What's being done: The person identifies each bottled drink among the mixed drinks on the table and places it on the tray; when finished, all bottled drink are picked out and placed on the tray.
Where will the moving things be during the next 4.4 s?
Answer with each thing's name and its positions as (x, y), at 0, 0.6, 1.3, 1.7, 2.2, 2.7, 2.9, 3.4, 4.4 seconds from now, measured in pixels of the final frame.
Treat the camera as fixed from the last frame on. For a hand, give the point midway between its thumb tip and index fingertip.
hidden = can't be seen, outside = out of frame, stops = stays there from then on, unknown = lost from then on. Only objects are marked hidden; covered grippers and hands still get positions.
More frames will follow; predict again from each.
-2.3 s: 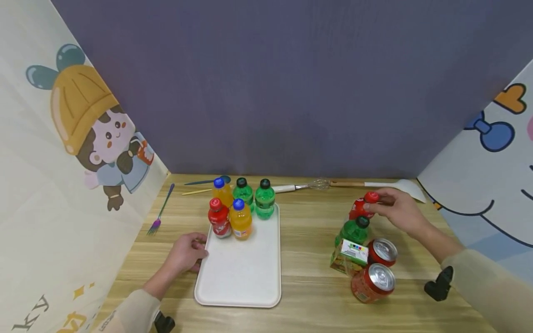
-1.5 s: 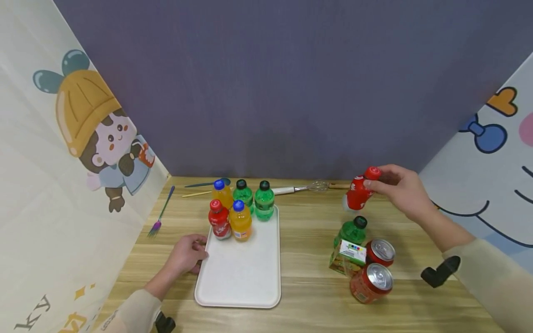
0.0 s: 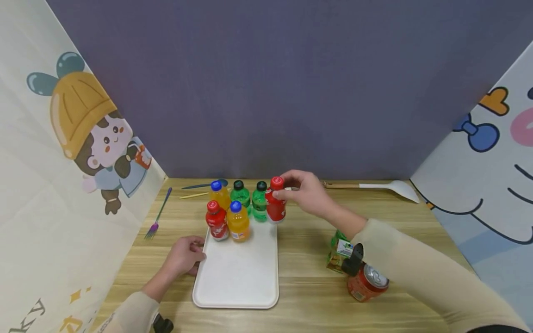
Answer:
red cola bottle with red cap: (276, 202) (263, 218) (263, 223) stops
right hand: (277, 189) (262, 207) (262, 214) (263, 215) (264, 215) (265, 215) (271, 210) (311, 199) (365, 216)

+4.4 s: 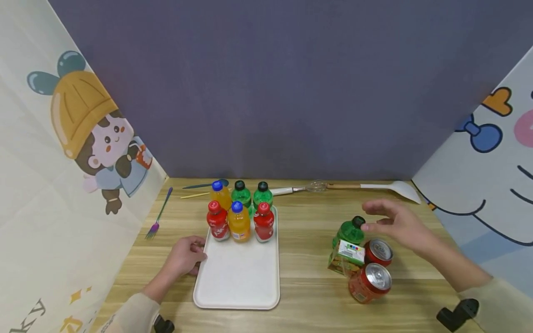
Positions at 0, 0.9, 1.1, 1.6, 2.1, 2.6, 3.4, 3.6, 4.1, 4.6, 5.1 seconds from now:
green soda bottle with black cap: (350, 234) (348, 233) (349, 233) (347, 231) (347, 230) (351, 217) (321, 208) (306, 211) (270, 225) (244, 246) (239, 260)
right hand: (367, 217) (360, 228) (359, 228) (358, 229) (358, 223) (360, 204) (326, 187) (310, 190) (270, 207) (241, 232) (233, 248)

